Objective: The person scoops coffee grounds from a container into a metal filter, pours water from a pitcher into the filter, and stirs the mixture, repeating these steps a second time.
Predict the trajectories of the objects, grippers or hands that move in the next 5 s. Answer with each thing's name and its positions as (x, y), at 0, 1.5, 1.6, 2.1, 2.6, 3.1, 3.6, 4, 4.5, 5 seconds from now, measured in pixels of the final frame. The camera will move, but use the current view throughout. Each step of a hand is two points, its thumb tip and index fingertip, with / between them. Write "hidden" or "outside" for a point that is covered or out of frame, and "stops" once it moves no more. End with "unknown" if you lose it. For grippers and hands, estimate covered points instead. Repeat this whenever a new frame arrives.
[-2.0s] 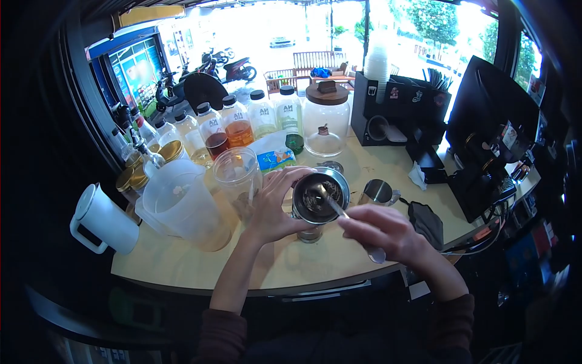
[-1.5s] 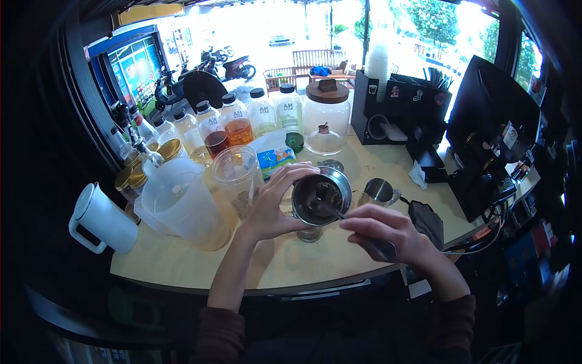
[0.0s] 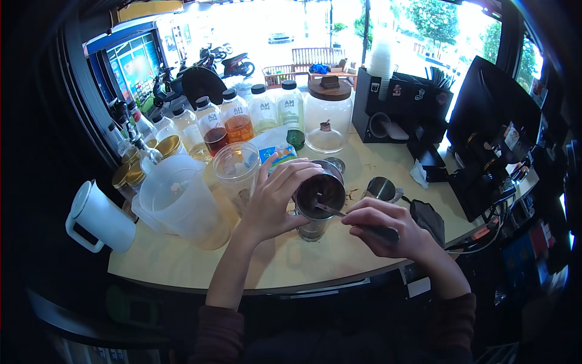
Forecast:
long metal spoon: (351, 218) (371, 193) (372, 189) (334, 186) (292, 166) (287, 152) (284, 147) (277, 149) (280, 150) (282, 152)
small steel pitcher: (380, 191) (380, 191) (380, 191) (380, 191) (380, 191) (386, 186) (386, 123) (351, 122) (343, 111) (347, 116)
left hand: (317, 212)/(321, 168) (322, 215)/(309, 168) (321, 217)/(309, 170) (322, 201)/(318, 169) (306, 167)/(304, 164) (303, 153)/(300, 153) (294, 147)/(294, 142) (285, 148)/(286, 143) (289, 149)/(289, 140) (292, 152)/(292, 143)
right hand: (348, 233)/(345, 217) (370, 197)/(372, 192) (367, 195)/(371, 190) (329, 192)/(335, 185) (403, 185)/(403, 177) (392, 187)/(391, 192) (381, 135)/(384, 141) (355, 130)/(360, 132) (345, 131)/(354, 131) (343, 134)/(354, 135)

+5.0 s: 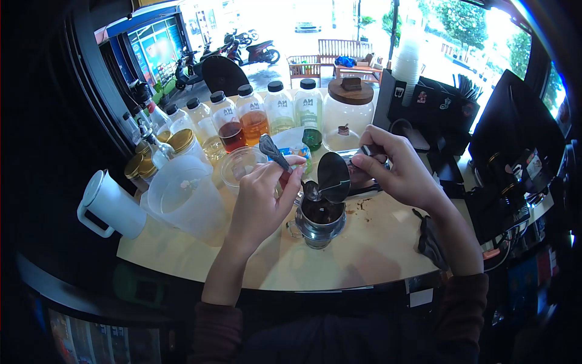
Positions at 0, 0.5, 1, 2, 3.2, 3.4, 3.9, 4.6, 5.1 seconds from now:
long metal spoon: (288, 168) (288, 171) (286, 178) (261, 183) (269, 184) (271, 183) (283, 184) (292, 185) (338, 200)
small steel pitcher: (346, 176) (354, 175) (355, 170) (339, 178) (348, 188) (355, 197) (390, 193) (383, 210) (383, 228)
left hand: (299, 170)/(300, 159) (298, 171)/(299, 162) (299, 179)/(297, 176) (276, 182)/(274, 180) (285, 183)/(282, 181) (287, 184)/(284, 181) (298, 184)/(295, 181) (304, 187)/(302, 182) (342, 213)/(335, 185)
right hand: (355, 156)/(368, 156) (363, 152)/(376, 152) (362, 147)/(375, 147) (349, 155)/(364, 152) (356, 165)/(371, 161) (363, 174)/(378, 169) (403, 176)/(410, 182) (403, 201)/(405, 202) (347, 207)/(338, 193)

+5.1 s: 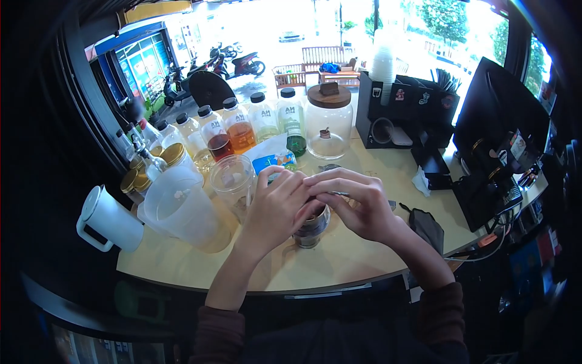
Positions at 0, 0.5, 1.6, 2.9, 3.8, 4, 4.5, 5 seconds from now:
metal coffee filter: (311, 213) (305, 205) (303, 201) (304, 202) stops
long metal spoon: (315, 194) (335, 198) (340, 197) (328, 186) (315, 188) (316, 189) (330, 190) (337, 179)
left hand: (322, 207)/(312, 181) (311, 225)/(299, 181) (300, 223)/(307, 179) (300, 228)/(311, 179) (303, 222)/(315, 181) (303, 224)/(315, 182) (300, 221)/(310, 177) (306, 221)/(311, 176)
right hand: (323, 200)/(312, 186) (335, 202)/(330, 196) (346, 192)/(337, 196) (338, 180)/(333, 188) (323, 177)/(323, 181) (323, 176)/(321, 183) (336, 177)/(330, 183) (338, 166)/(334, 176)

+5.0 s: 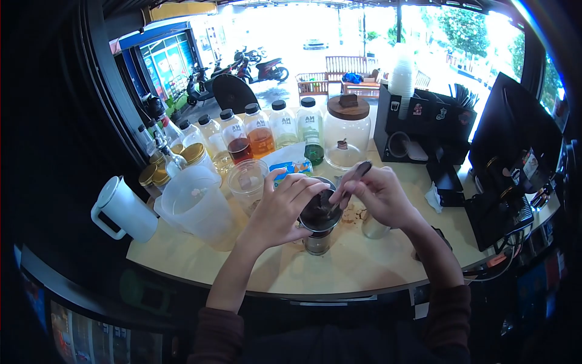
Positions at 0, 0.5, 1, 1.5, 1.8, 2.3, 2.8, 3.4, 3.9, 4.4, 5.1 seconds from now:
long metal spoon: (344, 189) (349, 197) (355, 189) (356, 205) (345, 222) (365, 220) (348, 238) (346, 243) stops
small steel pitcher: (375, 227) (375, 227) (375, 227) (375, 227) (375, 227) (375, 227) (375, 227) (375, 227) (378, 221) (363, 200) (336, 196)
left hand: (316, 228)/(324, 185) (316, 227)/(323, 182) (326, 226)/(325, 181) (320, 223)/(319, 180) (318, 225)/(316, 181) (311, 226)/(308, 183) (318, 223)/(311, 172) (321, 228)/(307, 177) (317, 228)/(301, 187) stops
right hand: (349, 177)/(344, 186) (356, 184)/(350, 193) (355, 184)/(354, 180) (361, 202)/(357, 199) (356, 218)/(353, 209) (405, 217)/(395, 211) (350, 251)/(350, 243) (383, 228)/(389, 216) (402, 210)/(399, 218) (391, 176)/(394, 185) (352, 171)/(364, 175)

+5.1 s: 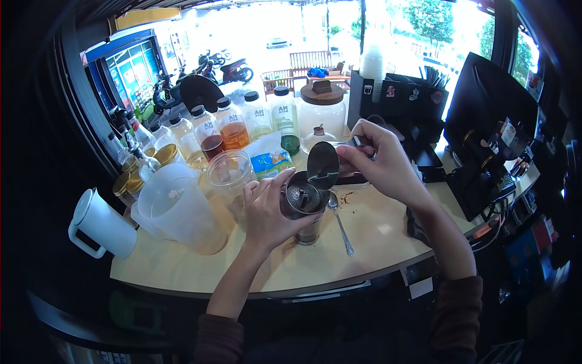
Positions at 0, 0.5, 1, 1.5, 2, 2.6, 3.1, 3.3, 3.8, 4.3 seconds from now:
right hand: (341, 146)/(353, 149) (335, 146)/(351, 145) (336, 149)/(354, 146) (341, 149)/(359, 144) (339, 143)/(357, 142) (341, 142)/(360, 140) (345, 141)/(363, 140) (334, 142)/(353, 140) (331, 153)/(352, 151) (343, 152)/(362, 149)

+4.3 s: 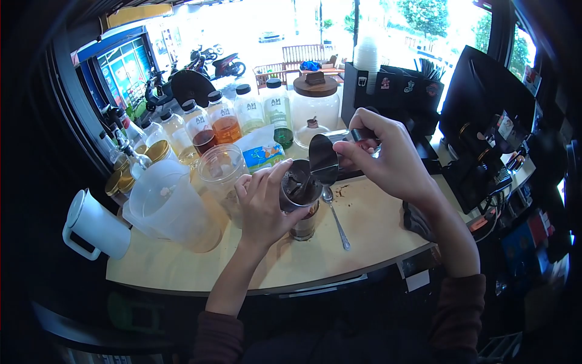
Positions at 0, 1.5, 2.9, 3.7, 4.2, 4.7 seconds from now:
small steel pitcher: (335, 158) (365, 186) stops
left hand: (309, 206)/(289, 160) (302, 200)/(273, 150) (310, 205)/(283, 159) (302, 213)/(277, 163) (250, 193)/(198, 177) (248, 173)/(194, 149)
right hand: (338, 144)/(358, 141) (385, 177)/(384, 186) (384, 182)/(384, 192) (384, 182)/(383, 191) stops

